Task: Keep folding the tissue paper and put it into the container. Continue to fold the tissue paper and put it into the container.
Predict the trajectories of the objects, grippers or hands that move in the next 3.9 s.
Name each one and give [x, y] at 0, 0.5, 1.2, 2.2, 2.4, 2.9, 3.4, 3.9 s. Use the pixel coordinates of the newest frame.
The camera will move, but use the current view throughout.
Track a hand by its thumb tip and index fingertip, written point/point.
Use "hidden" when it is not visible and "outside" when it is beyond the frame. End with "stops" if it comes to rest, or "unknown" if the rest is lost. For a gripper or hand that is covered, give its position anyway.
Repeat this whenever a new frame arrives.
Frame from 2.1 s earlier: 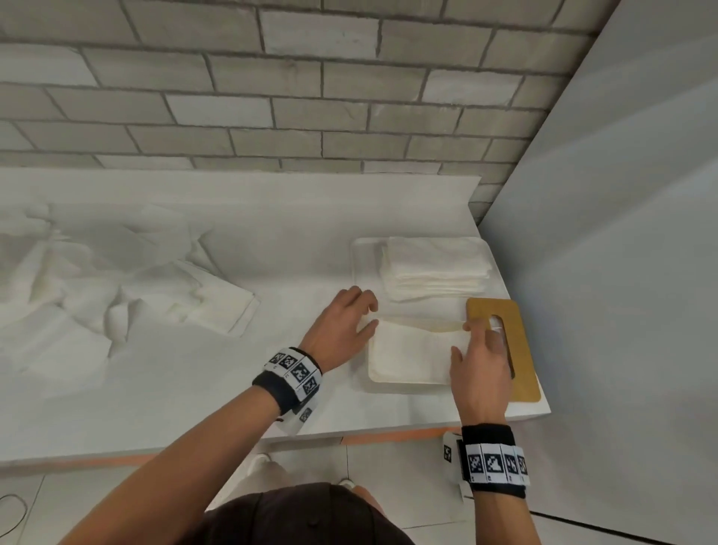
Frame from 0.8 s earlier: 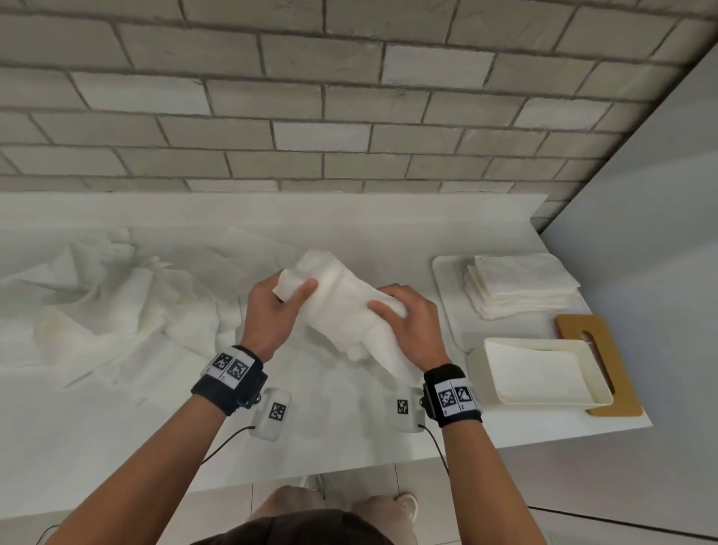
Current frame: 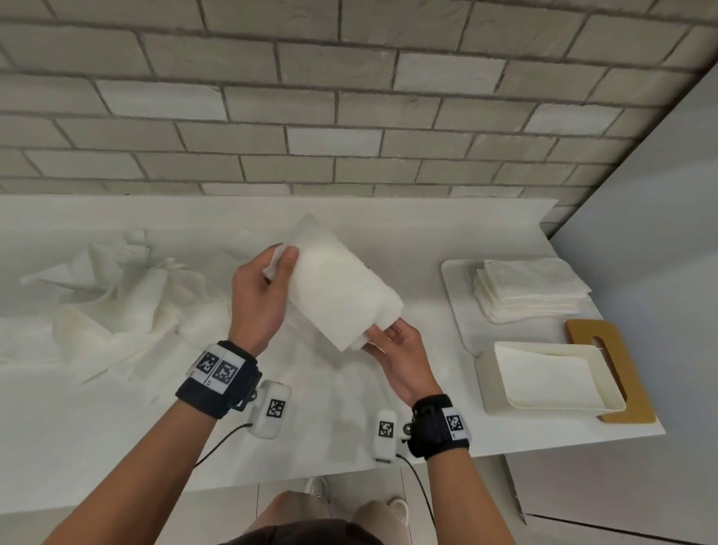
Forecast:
white tissue sheet: [337, 284] [376, 351] [541, 376] hidden hidden hidden hidden hidden
white tissue sheet: [353, 331] [317, 344] [466, 363] [626, 400] [672, 409] [668, 400] outside outside
white tissue sheet: hidden hidden hidden [433, 347] [433, 347] [433, 347] [445, 359] [467, 332]
left hand: [290, 248]/[301, 261] [290, 349]/[284, 351] [431, 349]/[423, 351] [520, 374]/[508, 371] [532, 368]/[540, 353] [519, 373]/[521, 368] [425, 373]/[444, 341] [461, 342]/[454, 318]
right hand: [367, 328]/[365, 311] [405, 362]/[419, 352] [583, 382]/[595, 369] [587, 374]/[602, 356] [588, 366]/[599, 357] [556, 385]/[562, 379] [564, 361]/[563, 358] [511, 368]/[517, 348]

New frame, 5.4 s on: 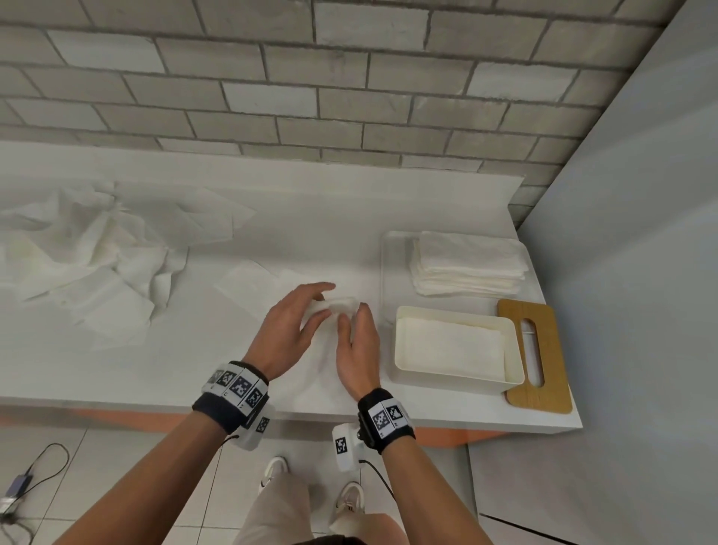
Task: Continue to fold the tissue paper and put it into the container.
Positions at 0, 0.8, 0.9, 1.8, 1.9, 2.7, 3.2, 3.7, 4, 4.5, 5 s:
white tissue sheet: [337, 308] [454, 347] [450, 347] [453, 347] [453, 347] hidden hidden hidden hidden hidden hidden
white tissue sheet: hidden [297, 295] [297, 295] [314, 315] [322, 304] [407, 314] [441, 344] [439, 359] [439, 359] hidden hidden
white tissue sheet: [249, 285] [249, 285] [249, 285] [249, 285] [249, 285] [249, 285] [294, 299] [448, 316] [476, 305] [460, 347] [455, 350]
left hand: [327, 311]/[332, 287] [417, 332]/[414, 316] [413, 328]/[413, 309] [299, 310]/[299, 310] [300, 304]/[302, 306] [373, 323]/[352, 279] [303, 342]/[301, 333] [433, 307]/[426, 307] [456, 292]/[430, 266] [424, 345]/[433, 310] [438, 358]/[442, 352]
right hand: [342, 315]/[341, 316] [497, 355]/[500, 327] [495, 355]/[496, 331] [322, 326]/[335, 305] [327, 313]/[347, 295] [455, 317]/[472, 291] [499, 348]/[489, 333] [432, 336]/[456, 272] [481, 333]/[508, 297] [493, 354]/[509, 320] [456, 364]/[460, 337]

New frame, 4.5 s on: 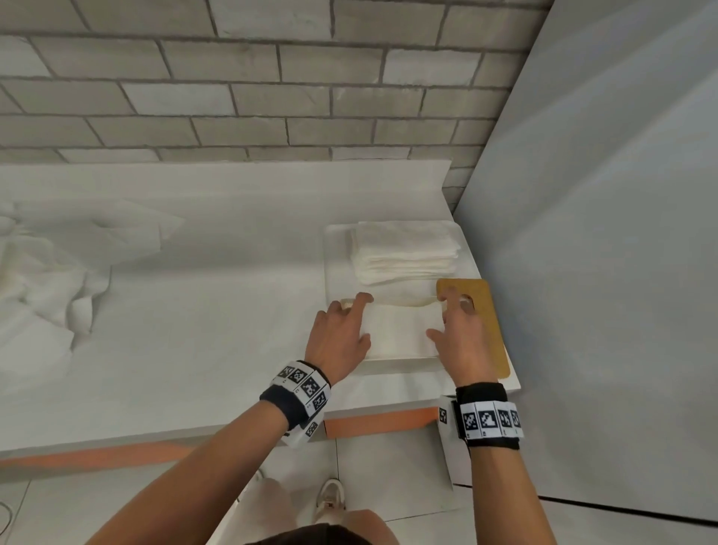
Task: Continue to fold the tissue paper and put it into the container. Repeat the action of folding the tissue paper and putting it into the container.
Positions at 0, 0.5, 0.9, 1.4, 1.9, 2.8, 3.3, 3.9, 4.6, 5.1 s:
white tissue sheet: hidden hidden hidden [16, 316] [16, 316] [69, 329] outside outside [149, 283] [223, 326]
left hand: [364, 334]/[369, 299] [381, 345]/[384, 338] [357, 333]/[370, 319] [244, 307]/[244, 308] [27, 353]/[20, 331] [86, 312]/[86, 302] [36, 256]/[35, 241] [23, 238]/[29, 238] [135, 272]/[135, 265] [194, 327]/[188, 322]
right hand: [432, 333]/[442, 298] [400, 347]/[401, 321] [423, 341]/[420, 315] [340, 301]/[341, 299] [97, 333]/[100, 330] [105, 320]/[87, 309] outside [32, 263]/[27, 236] [188, 290]/[203, 279] [267, 342]/[281, 320]

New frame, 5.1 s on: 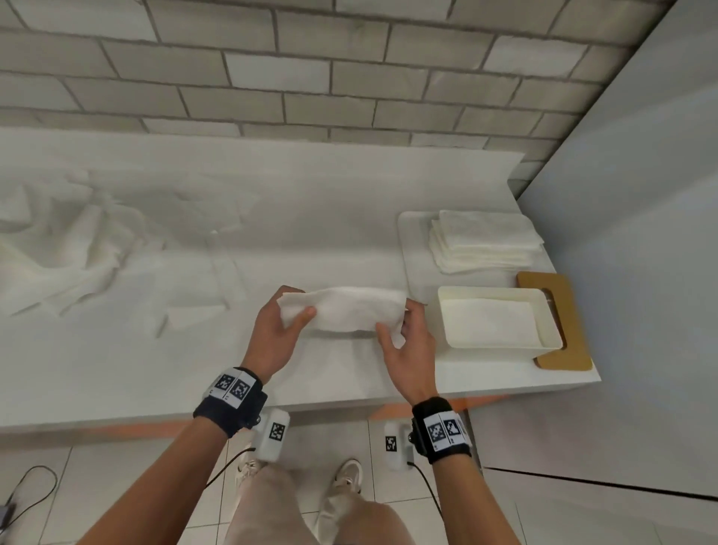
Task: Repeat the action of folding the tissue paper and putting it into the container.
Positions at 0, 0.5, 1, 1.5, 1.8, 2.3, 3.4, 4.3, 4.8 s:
white tissue sheet: [346, 308] [345, 336] [453, 301] [492, 321] [475, 322] [490, 321] stops
white tissue sheet: [191, 318] [191, 318] [191, 318] [191, 318] [191, 318] [188, 305] [183, 290] [167, 226] [182, 267]
left hand: [313, 307]/[306, 302] [331, 348]/[309, 317] [414, 294]/[400, 276] [452, 323]/[464, 303] [460, 315]/[449, 313] [204, 312]/[193, 299] [178, 256]/[170, 249] [183, 238]/[200, 243] [159, 229]/[197, 234]
right hand: [381, 325]/[396, 304] [375, 352]/[401, 315] [502, 309]/[549, 288] [538, 332]/[531, 322] [472, 322]/[480, 327] [299, 291]/[302, 297] [219, 274]/[214, 270] [199, 233]/[201, 215] [203, 272]/[200, 250]

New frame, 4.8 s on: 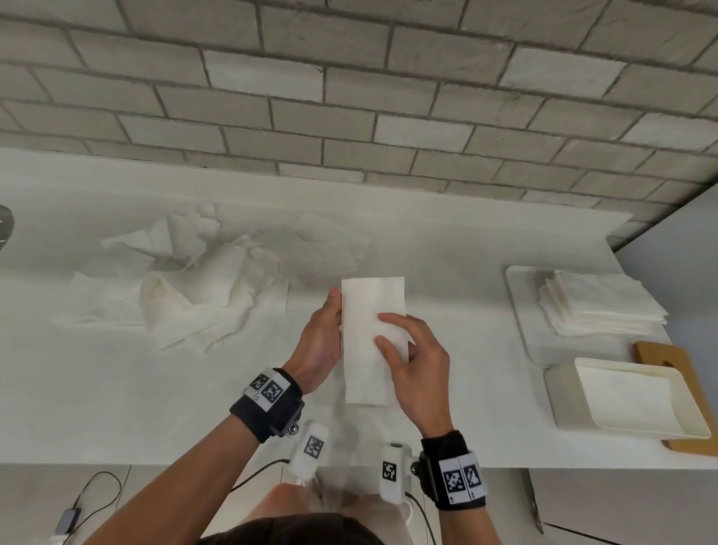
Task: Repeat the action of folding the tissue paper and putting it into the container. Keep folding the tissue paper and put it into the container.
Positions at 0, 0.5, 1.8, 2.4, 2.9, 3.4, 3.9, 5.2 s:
white tissue sheet: [371, 337] [401, 321] [379, 364] [415, 355] [412, 350] [463, 358] [481, 377] [583, 391]
left hand: [340, 293]/[368, 298] [338, 293]/[335, 301] [382, 344]/[379, 344] [406, 355]/[397, 346] [405, 353]/[396, 330] [475, 347]/[466, 343] [457, 389]/[478, 371] [596, 388]/[593, 384]
right hand: [381, 339]/[383, 319] [414, 324]/[413, 328] [411, 349]/[428, 340] [436, 367]/[449, 358] [412, 367]/[432, 371] [503, 388]/[506, 371] [550, 395]/[563, 372] [625, 423]/[638, 390]

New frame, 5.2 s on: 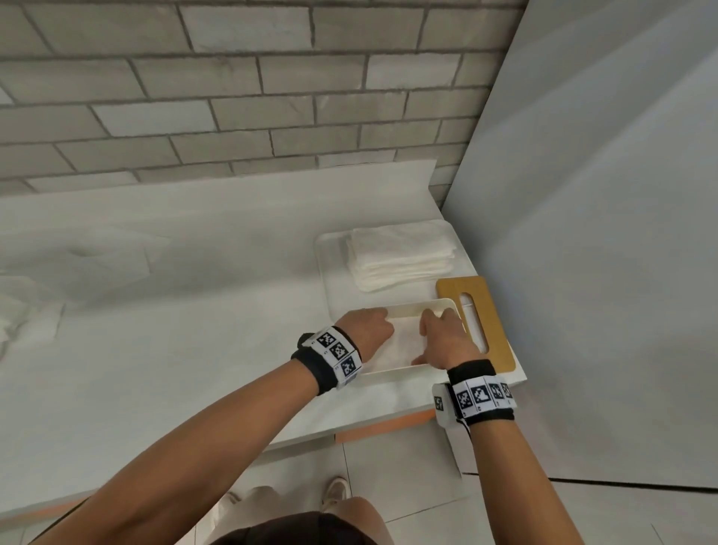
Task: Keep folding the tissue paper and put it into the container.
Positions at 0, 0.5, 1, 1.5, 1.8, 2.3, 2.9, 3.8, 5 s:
white tissue sheet: [402, 340] [442, 341] stops
white tissue sheet: hidden hidden hidden [58, 316] [9, 307] [19, 276] [10, 309] [47, 301] [108, 321]
left hand: [373, 336]/[377, 332] [250, 294]/[248, 291] [99, 303]/[98, 283] [69, 354]/[80, 348] outside outside/[4, 270] outside/[7, 283] [39, 278]/[42, 263] [102, 275]/[141, 289]
right hand: [413, 361]/[426, 326] [348, 314]/[351, 309] [158, 331]/[151, 332] [142, 259]/[189, 253] [147, 263]/[153, 259] outside [30, 293]/[33, 281] [52, 277]/[67, 282] [147, 273]/[152, 280]

